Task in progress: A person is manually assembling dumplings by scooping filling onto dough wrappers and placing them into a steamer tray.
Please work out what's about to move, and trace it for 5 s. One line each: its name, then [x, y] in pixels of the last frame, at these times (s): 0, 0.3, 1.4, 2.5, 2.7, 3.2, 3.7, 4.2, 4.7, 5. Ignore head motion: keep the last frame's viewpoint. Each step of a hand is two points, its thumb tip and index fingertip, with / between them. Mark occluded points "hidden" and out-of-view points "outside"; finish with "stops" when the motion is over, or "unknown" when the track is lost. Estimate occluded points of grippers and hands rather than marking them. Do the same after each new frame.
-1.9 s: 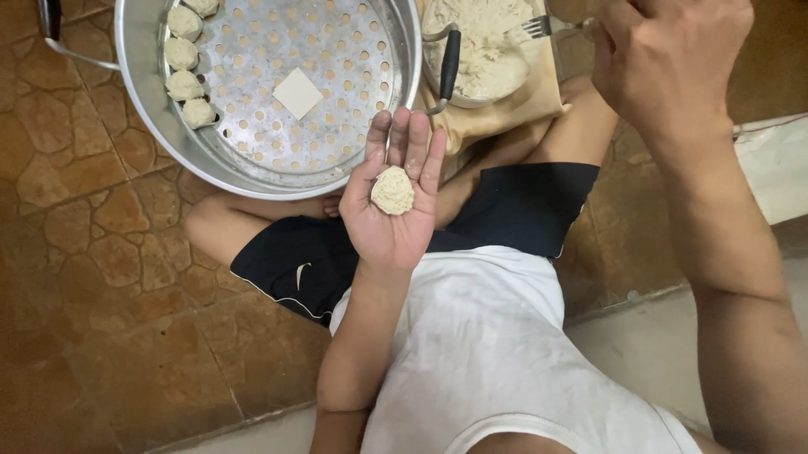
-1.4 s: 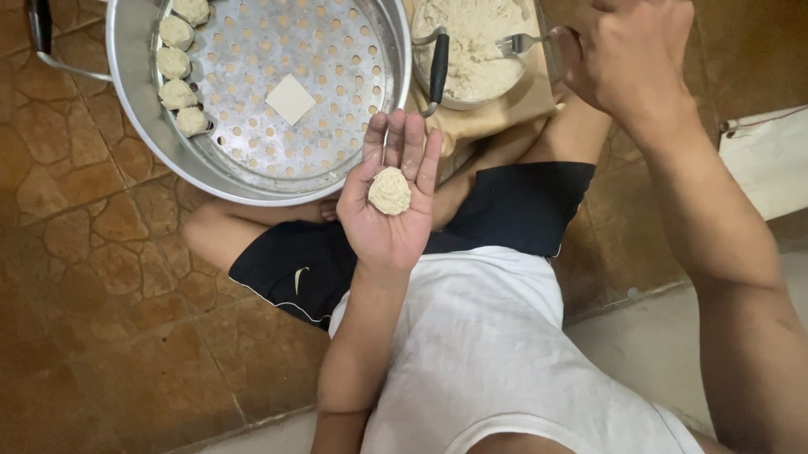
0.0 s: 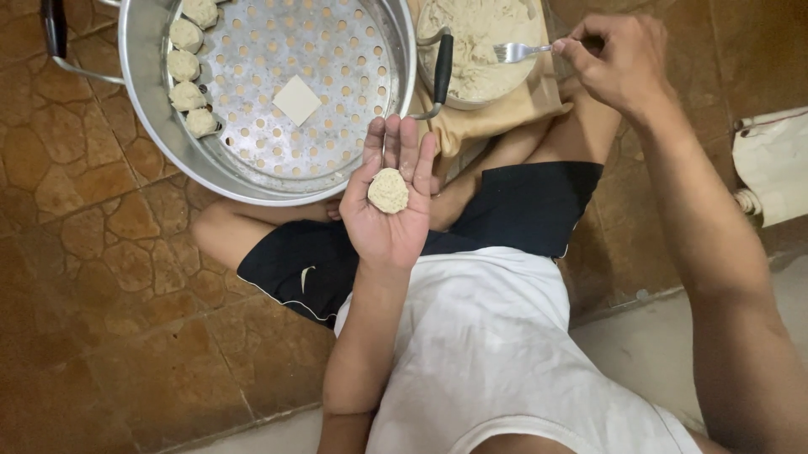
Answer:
metal fork: [540, 50] [541, 54] [567, 44] [562, 55] [525, 123] [508, 169] [498, 173] [496, 157] stops
round pale dumpling: [388, 190] [387, 189] [395, 179] [400, 174] [402, 178] [398, 189] stops
left hand: [377, 161]/[377, 126] [377, 160]/[376, 123] [390, 148]/[388, 113] [395, 144]/[396, 107] [398, 143]/[401, 109] [393, 155]/[393, 119] [391, 154]/[389, 118] [396, 155]/[390, 114] [394, 156]/[385, 113] [396, 155]/[390, 120]
right hand: [561, 38]/[569, 48] [561, 45]/[568, 56] [587, 38]/[606, 50] [605, 57]/[605, 50] [561, 113]/[564, 108] [536, 133]/[523, 153] [536, 147]/[511, 153] [542, 159]/[518, 144] [553, 148]/[530, 162] [547, 140]/[524, 142]

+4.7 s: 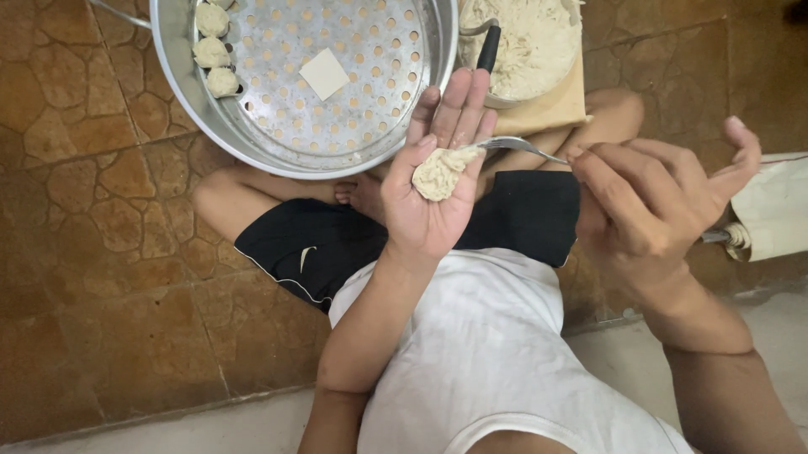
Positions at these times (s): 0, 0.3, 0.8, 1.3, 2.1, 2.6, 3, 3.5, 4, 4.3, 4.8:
metal fork: [540, 153] [545, 150] [524, 148] [544, 164] [555, 173] [565, 170] [556, 153] [560, 183] [565, 181] [567, 175] [575, 156]
round pale dumpling: [436, 177] [440, 175] [433, 176] [439, 176] [442, 173] [447, 174] [458, 178] [445, 174] [456, 168] [453, 174] [450, 174]
left hand: [437, 139]/[435, 95] [441, 139]/[442, 101] [433, 141]/[430, 97] [431, 139]/[454, 102] [421, 146]/[456, 105] [423, 141]/[460, 121] [456, 139]/[481, 122] [418, 126]/[457, 117] [438, 138]/[473, 120] [427, 140]/[459, 124] [416, 139]/[456, 127]
right hand: [603, 151]/[576, 163] [596, 142]/[572, 142] [574, 147]/[540, 143] [618, 139]/[563, 143] [610, 145]/[585, 157] [628, 162]/[586, 158] [627, 168]/[604, 156] [642, 179]/[595, 173] [640, 183]/[592, 175] [625, 184]/[586, 162] [662, 172]/[606, 160]

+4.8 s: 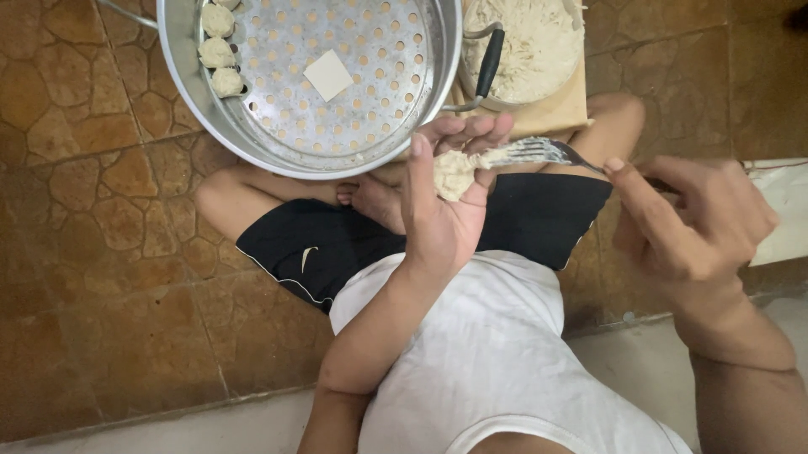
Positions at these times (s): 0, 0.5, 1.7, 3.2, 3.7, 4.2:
metal fork: [577, 159] [575, 198] [585, 89] hidden [621, 15] [678, 17]
round pale dumpling: [453, 175] [434, 167] [426, 165] [444, 162] [445, 163] [458, 158]
left hand: [420, 141]/[460, 129] [414, 136]/[433, 124] [392, 130]/[433, 118] [424, 131]/[452, 117] [419, 128]/[453, 117] [439, 123]/[468, 112]
right hand: [664, 176]/[609, 163] [663, 191]/[599, 193] [605, 106]/[597, 101] unknown

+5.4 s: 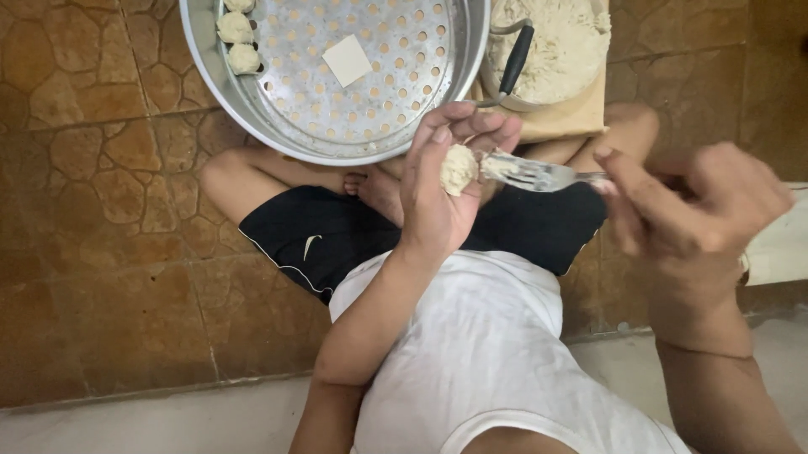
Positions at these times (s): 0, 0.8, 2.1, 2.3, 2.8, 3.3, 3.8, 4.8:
metal fork: [571, 178] [568, 180] [548, 194] [551, 193] [557, 175] [562, 183] [560, 185] [552, 190]
left hand: [449, 133]/[473, 115] [452, 131]/[476, 113] [464, 128]/[486, 112] [466, 127]/[488, 111] [442, 121]/[495, 115] [465, 129]/[472, 96] [428, 122]/[478, 93] [467, 130]/[476, 107]
right hand: [603, 170]/[605, 150] [598, 170]/[594, 163] [574, 178]/[567, 172] [581, 176]/[569, 165] [588, 167]/[581, 149] [592, 172]/[592, 168] [599, 171]/[581, 162] [577, 163]/[571, 175]

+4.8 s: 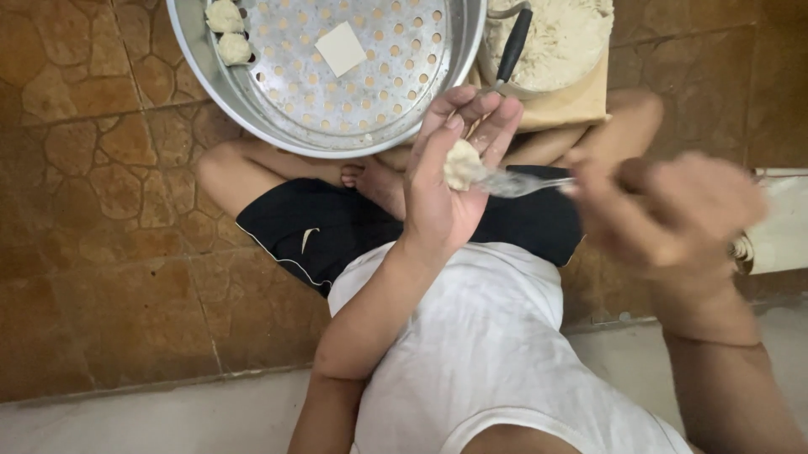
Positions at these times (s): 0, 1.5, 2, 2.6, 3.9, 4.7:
metal fork: [549, 183] [568, 173] [563, 180] [553, 189] [552, 187] [557, 175]
left hand: [462, 122]/[471, 97] [460, 121]/[472, 95] [454, 119]/[464, 94] [450, 116]/[458, 92] [444, 117]/[454, 92] [460, 132]/[463, 92]
right hand: [575, 154]/[568, 167] [598, 175]/[600, 151] [599, 175]/[592, 159] [586, 171]/[579, 164] [586, 176]/[576, 161] [587, 167]/[579, 153]

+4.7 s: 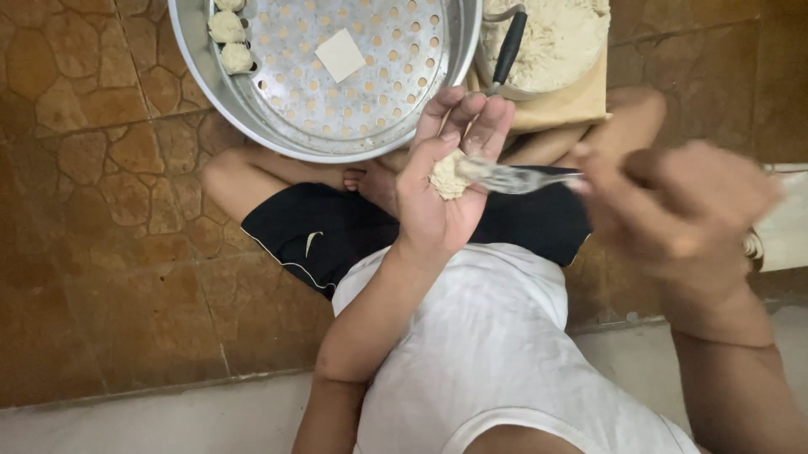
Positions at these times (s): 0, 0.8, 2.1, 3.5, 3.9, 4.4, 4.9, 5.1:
left hand: [455, 137]/[457, 97] [461, 142]/[467, 103] [458, 131]/[465, 96] [451, 126]/[457, 98] [455, 131]/[461, 98] [456, 128]/[461, 97] [438, 129]/[451, 97] [432, 134]/[467, 77]
right hand: [582, 169]/[573, 155] [577, 168]/[562, 158] [583, 168]/[584, 160] [586, 171]/[581, 151] [580, 170]/[575, 146] [587, 158]/[582, 140] [587, 161]/[585, 147] [585, 167]/[576, 146]

